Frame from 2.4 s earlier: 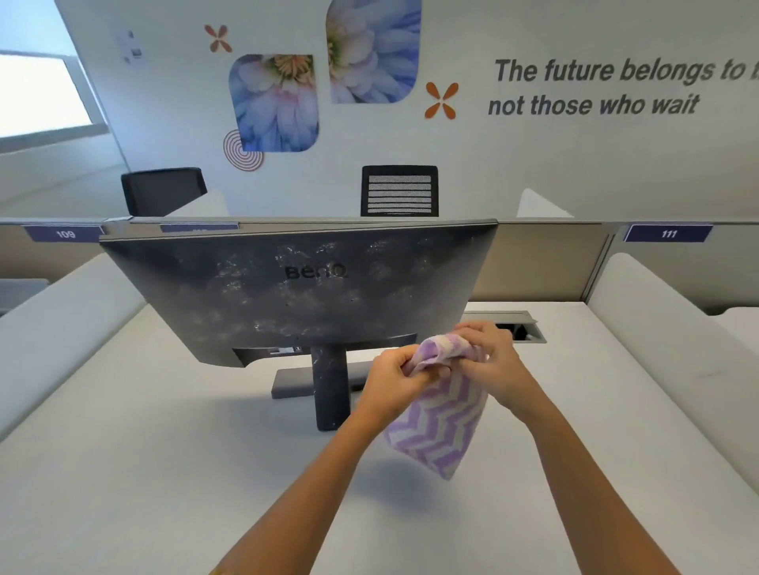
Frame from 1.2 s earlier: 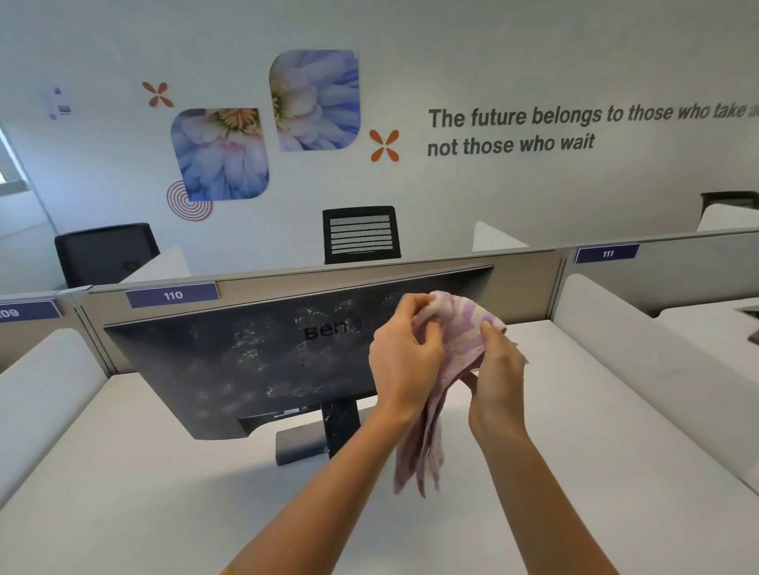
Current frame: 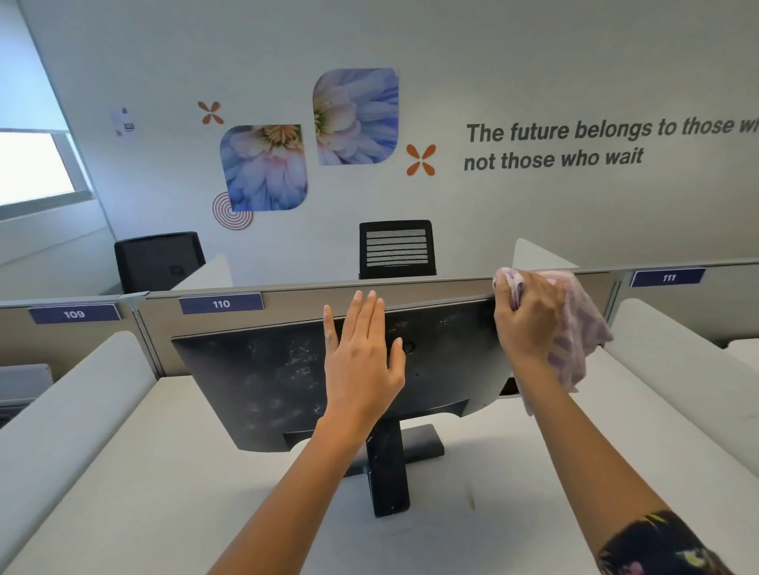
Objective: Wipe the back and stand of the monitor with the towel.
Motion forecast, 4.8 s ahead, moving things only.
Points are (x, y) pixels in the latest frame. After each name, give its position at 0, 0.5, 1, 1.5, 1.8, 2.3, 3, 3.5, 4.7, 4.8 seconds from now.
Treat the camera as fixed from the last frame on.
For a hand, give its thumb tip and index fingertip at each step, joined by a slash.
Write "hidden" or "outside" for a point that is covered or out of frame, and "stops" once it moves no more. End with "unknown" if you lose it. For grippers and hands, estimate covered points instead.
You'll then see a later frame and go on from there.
purple and white zigzag towel: (562, 326) (484, 345) (446, 354) (371, 365) (339, 370) (286, 381) (272, 374) (281, 364) (284, 375) (291, 376)
left hand: (400, 339)/(380, 301) (380, 351)/(372, 307) (336, 358)/(327, 314) (266, 363)/(259, 321) (230, 369)/(219, 325) (189, 385)/(171, 343) (155, 394)/(159, 343) (154, 389)/(155, 336) (171, 344)/(180, 313) (188, 345)/(191, 312)
right hand: (503, 278)/(509, 282) (414, 299)/(427, 291) (368, 307)/(384, 294) (289, 321)/(314, 305) (252, 332)/(276, 312) (188, 357)/(215, 327) (169, 355)/(193, 327) (188, 379)/(179, 343) (180, 354)/(196, 321) (193, 348)/(208, 318)

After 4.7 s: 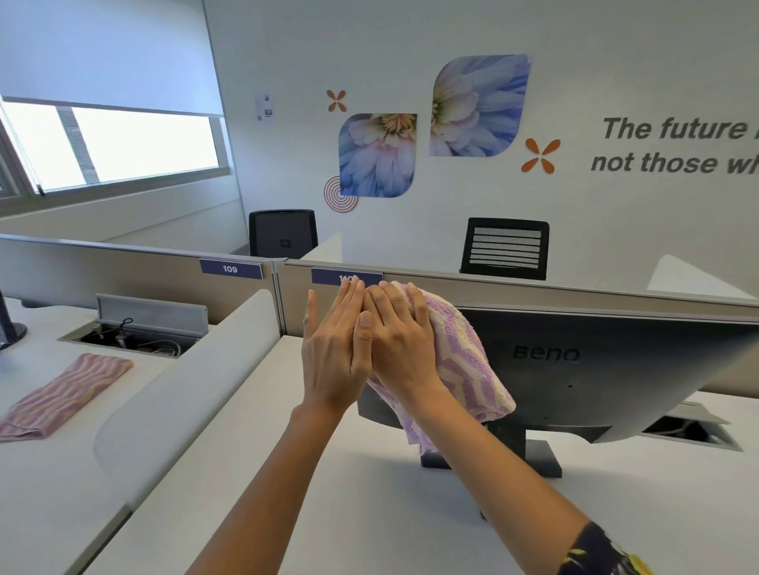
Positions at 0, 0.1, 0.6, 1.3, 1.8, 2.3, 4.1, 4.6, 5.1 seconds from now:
purple and white zigzag towel: (444, 358) (453, 360) (569, 378) (740, 387) (730, 384) (671, 428) (697, 392) (645, 413) (606, 429)
left hand: (361, 309)/(360, 282) (376, 312)/(371, 283) (499, 325)/(486, 292) (672, 339)/(640, 306) (653, 341)/(637, 308) (661, 345)/(637, 310) (646, 348)/(635, 309) (627, 345)/(645, 307) (617, 348)/(653, 312)
right hand: (356, 319)/(367, 291) (370, 316)/(379, 291) (497, 321)/(498, 298) (691, 329)/(683, 306) (721, 339)/(737, 309) (576, 392)/(630, 361) (737, 368)/outside unknown

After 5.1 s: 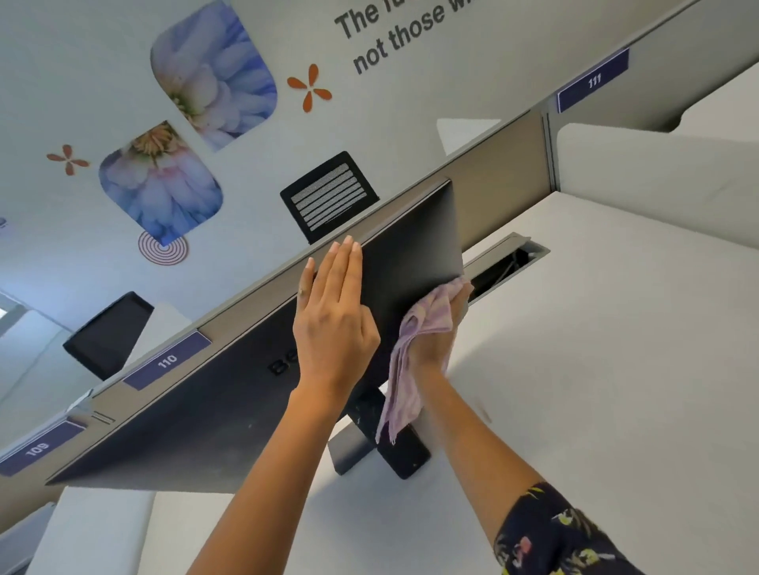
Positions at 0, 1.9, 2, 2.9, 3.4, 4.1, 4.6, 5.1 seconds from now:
purple and white zigzag towel: (421, 344) hidden (435, 320) (450, 284) (435, 334) (441, 348) (436, 273) (456, 240)
left hand: (347, 298)/(347, 246) (343, 295)/(346, 246) (344, 294)/(346, 246) (360, 284)/(349, 247) (358, 281)/(349, 249) (357, 283)/(347, 250) (360, 285)/(346, 250) (353, 288)/(348, 247)

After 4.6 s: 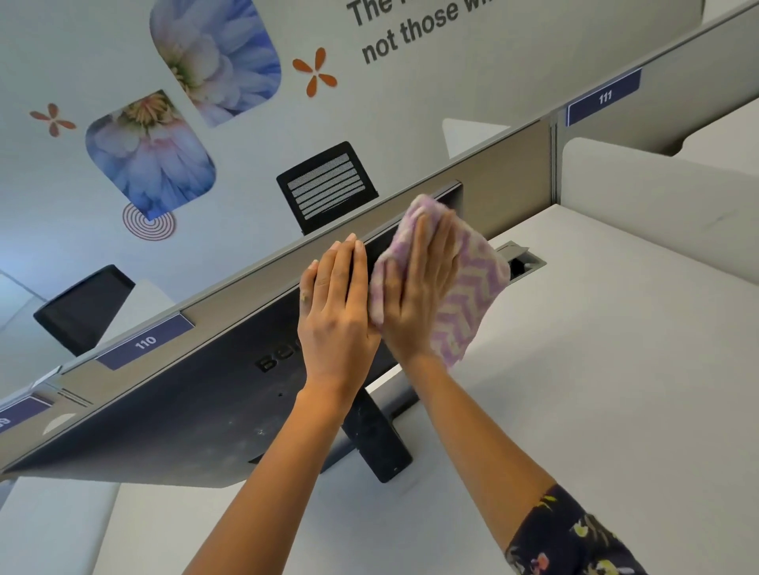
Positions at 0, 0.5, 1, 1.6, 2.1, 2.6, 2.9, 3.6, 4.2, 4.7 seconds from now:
purple and white zigzag towel: (439, 279) (462, 247) (428, 356) (438, 306) (437, 353) (403, 341) (370, 329) (374, 318) (388, 328) (396, 359)
left hand: (360, 284)/(349, 246) (352, 286)/(351, 244) (357, 286)/(351, 248) (358, 285)/(349, 247) (359, 287)/(351, 247) (293, 319)/(297, 275) (240, 348)/(241, 304) (236, 357)/(237, 317) (243, 361)/(237, 316) (245, 355)/(241, 314)
right hand: (393, 267)/(432, 231) (438, 207)/(464, 178) (391, 325)/(435, 296) (400, 278)/(439, 252) (466, 298)/(440, 309) unknown

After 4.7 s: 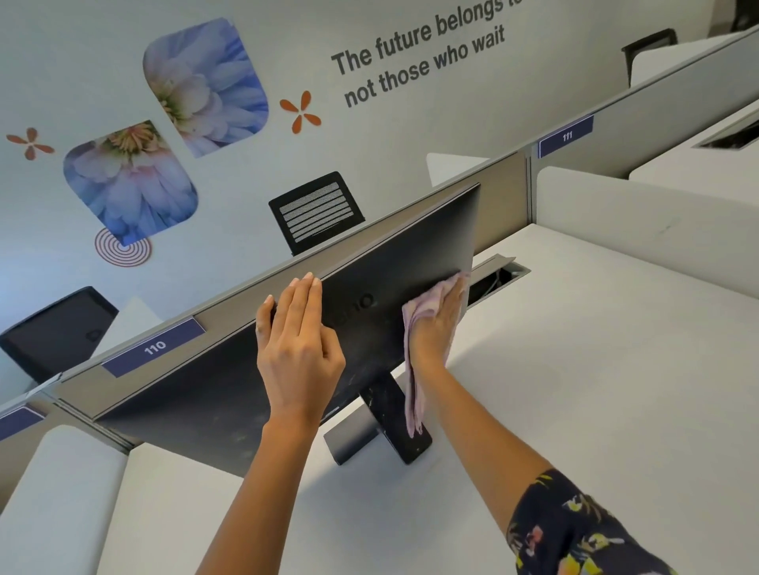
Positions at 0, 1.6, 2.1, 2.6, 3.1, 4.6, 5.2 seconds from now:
purple and white zigzag towel: (429, 332) (425, 323) (414, 369) (415, 366) (416, 364) (393, 299) (372, 331)
left hand: (317, 315)/(311, 281) (335, 309)/(312, 277) (336, 309)/(312, 277) (337, 310)/(313, 277) (334, 309)/(309, 277) (201, 382)/(177, 348) (196, 389)/(177, 352)
right hand: (431, 289)/(459, 276) (406, 294)/(442, 277) (420, 385)/(413, 361) unknown

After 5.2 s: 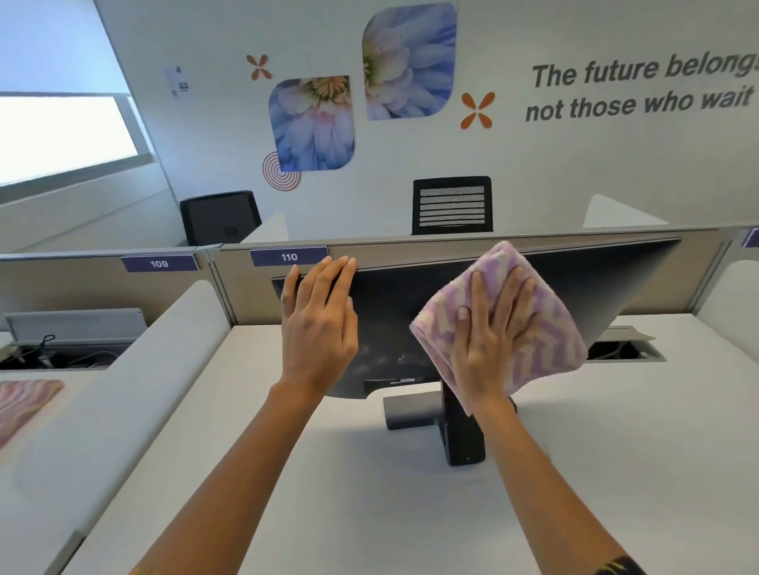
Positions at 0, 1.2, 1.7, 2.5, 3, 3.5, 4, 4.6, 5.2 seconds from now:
purple and white zigzag towel: (500, 326) (361, 343) (385, 359) (372, 375) (390, 400) (365, 393) (357, 387) (349, 388) (362, 386)
left hand: (347, 295)/(345, 261) (264, 323)/(269, 278) (283, 354)/(298, 331) (283, 382)/(300, 364) (282, 384)/(301, 362) (282, 394)/(294, 370) (285, 419)/(279, 389) (392, 373)/(338, 360) (368, 350)/(324, 364)
right hand: (465, 306)/(492, 273) (304, 345)/(297, 307) (370, 350)/(373, 312) (354, 363)/(379, 329) (375, 409)/(339, 382) (352, 393)/(324, 374) (347, 386)/(316, 361) (346, 348)/(321, 325) (425, 294)/(421, 251)

